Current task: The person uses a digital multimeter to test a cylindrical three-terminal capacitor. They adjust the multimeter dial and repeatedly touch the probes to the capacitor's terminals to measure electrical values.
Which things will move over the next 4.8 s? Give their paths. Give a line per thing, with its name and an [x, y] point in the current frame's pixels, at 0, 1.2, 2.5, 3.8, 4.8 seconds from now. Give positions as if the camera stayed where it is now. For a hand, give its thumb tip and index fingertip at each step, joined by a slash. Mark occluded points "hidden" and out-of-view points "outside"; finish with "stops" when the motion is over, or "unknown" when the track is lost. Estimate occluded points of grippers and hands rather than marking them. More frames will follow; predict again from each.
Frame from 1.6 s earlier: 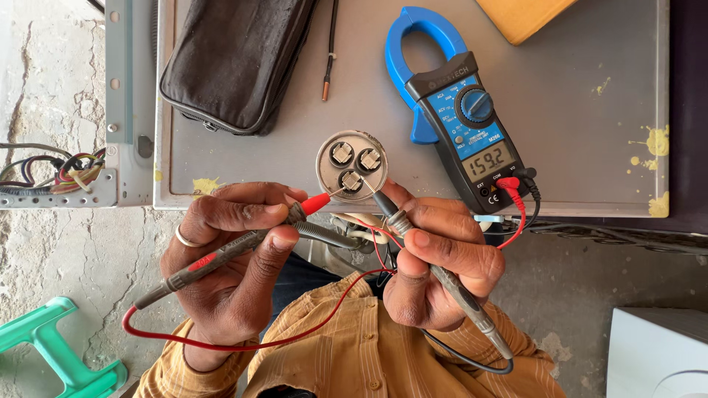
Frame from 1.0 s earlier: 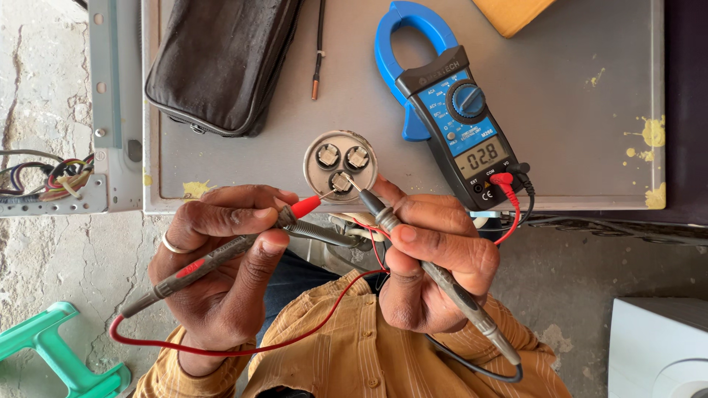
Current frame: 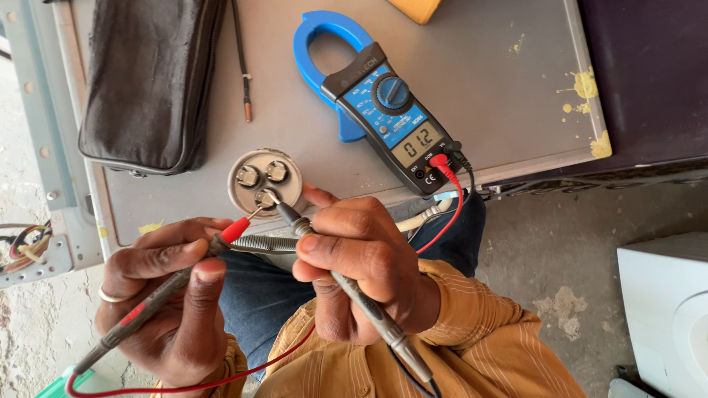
red-tipped multimeter probe: [160, 295] [146, 287] [144, 274] [134, 238] [121, 280]
black-tipped multimeter probe: [348, 285] [359, 278] [374, 261] [355, 292] [367, 296]
cylindrical three-terminal capacitor: [265, 185] [252, 195] [255, 192] [263, 192] [263, 192]
left hand: [211, 258]/[197, 255] [204, 260]/[190, 249] [195, 250]/[192, 245] [161, 221]/[161, 210] [165, 265]/[160, 256]
right hand: [295, 260]/[316, 245] [325, 274]/[348, 243] [337, 256]/[348, 231] [321, 281]/[330, 272] [343, 291]/[359, 261]

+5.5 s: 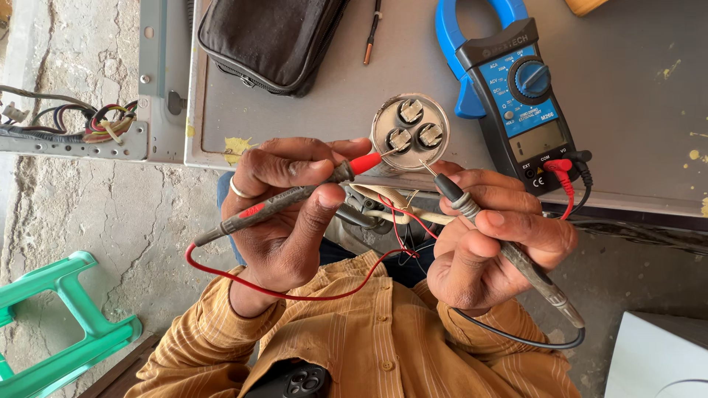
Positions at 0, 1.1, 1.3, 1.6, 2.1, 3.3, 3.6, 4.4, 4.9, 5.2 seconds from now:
red-tipped multimeter probe: [282, 201] [288, 199] [290, 198] [296, 201] [291, 200] [298, 201] [297, 199] [301, 162] [287, 199] [321, 221]
black-tipped multimeter probe: [504, 245] [496, 233] [495, 232] [487, 245] [487, 247] [482, 249] [476, 251] [485, 197] [521, 206] [569, 213]
cylindrical three-terminal capacitor: [408, 133] [413, 132] [413, 132] [413, 132] [413, 132] [413, 132] [413, 132] [414, 130] [422, 130] [422, 130]
left hand: [337, 197]/[322, 181] [340, 193]/[324, 180] [342, 192]/[326, 179] [344, 186]/[321, 178] [335, 184]/[312, 181] [338, 188]/[314, 179] [338, 191]/[313, 180] [340, 149]/[328, 144] [324, 189]/[309, 175] [373, 214]/[344, 201]
right hand: [479, 232]/[502, 211] [467, 212]/[492, 196] [464, 213]/[481, 193] [454, 223]/[474, 204] [441, 220]/[470, 207] [437, 233]/[461, 208] [434, 235]/[457, 206] [407, 170]/[471, 184] [470, 178]/[518, 181] [559, 200]/[605, 182]

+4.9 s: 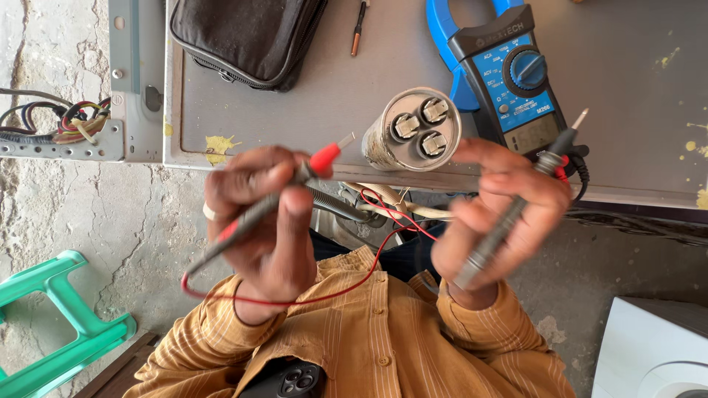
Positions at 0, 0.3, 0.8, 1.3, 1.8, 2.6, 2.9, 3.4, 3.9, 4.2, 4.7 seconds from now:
red-tipped multimeter probe: [265, 206] [303, 229] [310, 216] [315, 216] [319, 219] [339, 213] [238, 198] [289, 211] [312, 214] [328, 217] [327, 221]
black-tipped multimeter probe: [514, 210] [565, 217] [533, 190] [599, 232] [555, 233] [568, 258] [505, 267] [519, 274] [536, 270] [537, 271] [589, 268]
cylindrical three-terminal capacitor: [414, 130] [414, 130] [408, 126] [410, 128] [411, 131] [437, 127] [343, 125] [375, 133] [393, 135] [399, 133] [445, 131]
left hand: [305, 194]/[289, 180] [359, 221]/[327, 207] [366, 205]/[339, 181] [375, 204]/[350, 185] [375, 201]/[354, 188] [381, 190]/[362, 182] [284, 167]/[282, 156] [315, 205]/[303, 208] [345, 201]/[326, 206] [364, 202]/[342, 199] [376, 208]/[354, 190]
right hand: [462, 180]/[512, 183] [554, 203]/[603, 183] [509, 166]/[545, 129] [559, 199]/[567, 154] [489, 212]/[509, 153] [482, 200]/[516, 153] [447, 227]/[498, 169] [449, 223]/[511, 173] [469, 229]/[509, 166] [473, 224]/[504, 165] [526, 230]/[542, 188]

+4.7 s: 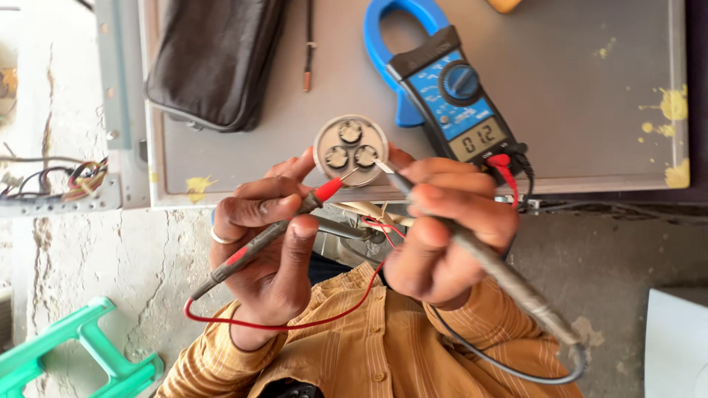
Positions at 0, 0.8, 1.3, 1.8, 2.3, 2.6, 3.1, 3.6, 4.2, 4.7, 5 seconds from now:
red-tipped multimeter probe: [265, 238] [251, 233] [257, 241] [266, 245] [268, 242] [268, 243] [276, 241] [272, 244] stops
black-tipped multimeter probe: [476, 249] [461, 245] [463, 248] [461, 249] [456, 254] [456, 254] [458, 266] [441, 271] [436, 275] stops
left hand: [307, 221]/[288, 209] [298, 208]/[281, 199] [305, 216]/[285, 204] [318, 215]/[294, 203] [315, 212]/[296, 208] [319, 212]/[299, 209] [318, 208]/[289, 203] [314, 207]/[283, 201] [317, 207]/[286, 202] [314, 212]/[284, 203] [313, 214]/[284, 203]
right hand: [419, 223]/[433, 186] [408, 222]/[422, 182] [409, 224]/[415, 184] [407, 224]/[420, 190] [404, 226]/[419, 191] [406, 227]/[420, 191] [403, 234]/[418, 203] [380, 238]/[403, 207] [380, 245]/[398, 211] [381, 249]/[396, 213] [380, 252]/[393, 214]

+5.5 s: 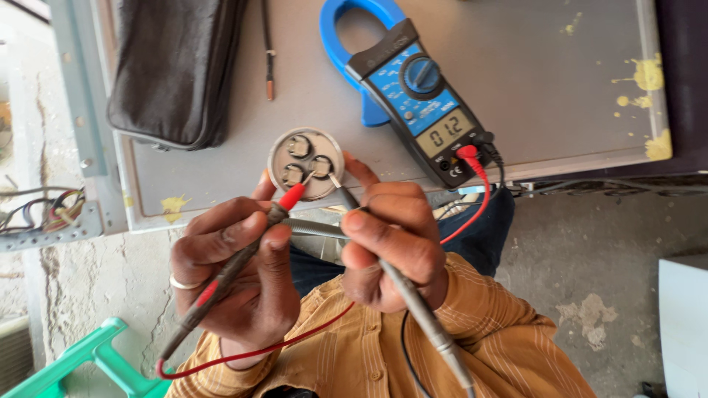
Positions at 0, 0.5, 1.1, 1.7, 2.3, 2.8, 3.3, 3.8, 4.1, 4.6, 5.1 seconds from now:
red-tipped multimeter probe: [232, 268] [214, 284] [170, 284] [182, 250] [189, 254] [197, 255] [204, 254] [233, 265] [245, 264] stops
black-tipped multimeter probe: [400, 282] [418, 242] [406, 244] [394, 257] [382, 264] [369, 274] [366, 269] [358, 263] stops
cylindrical three-terminal capacitor: [305, 164] [310, 163] [299, 167] [291, 170] [289, 167] [289, 168] [290, 164] [289, 160] stops
left hand: [279, 227]/[250, 225] [259, 248]/[232, 244] [228, 241]/[192, 240] [252, 209]/[207, 209] [258, 204]/[213, 198] [263, 204]/[220, 201] [267, 202]/[226, 202] [284, 197]/[248, 205] [294, 197]/[260, 204] [290, 203]/[263, 207] [287, 200]/[262, 206]
right hand: [352, 252]/[360, 218] [373, 235]/[378, 196] [367, 236]/[372, 195] [344, 243]/[354, 198] [330, 246]/[343, 202] [324, 254]/[340, 214] [314, 247]/[329, 211] [311, 246]/[322, 211] [309, 243]/[320, 208] [311, 248]/[319, 208] [307, 251]/[317, 212]

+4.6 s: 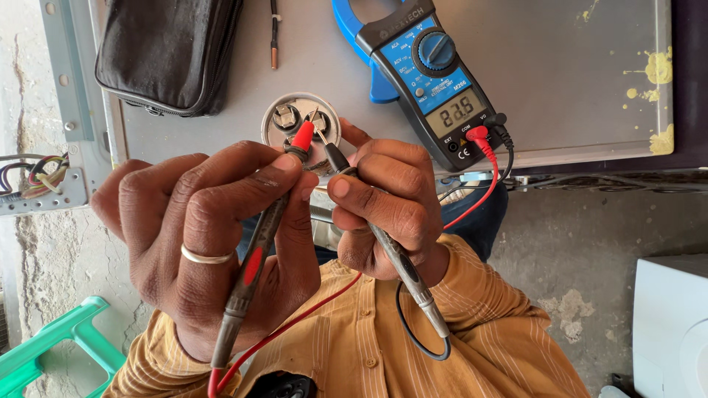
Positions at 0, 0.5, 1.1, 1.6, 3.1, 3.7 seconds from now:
red-tipped multimeter probe: [263, 234] [262, 237] [262, 240] [165, 271] [171, 265] [172, 258]
black-tipped multimeter probe: [384, 239] [379, 240] [379, 243] [385, 268] [385, 238] [400, 222]
left hand: [308, 175]/[282, 176] [305, 171]/[282, 174] [307, 174]/[281, 179] [230, 199]/[183, 217] [236, 222]/[187, 224] [224, 230]/[191, 227]
right hand: [329, 224]/[339, 182] [325, 226]/[337, 185] [324, 229]/[336, 188] [338, 239]/[356, 209] [347, 226]/[355, 182] [363, 185]/[377, 158]

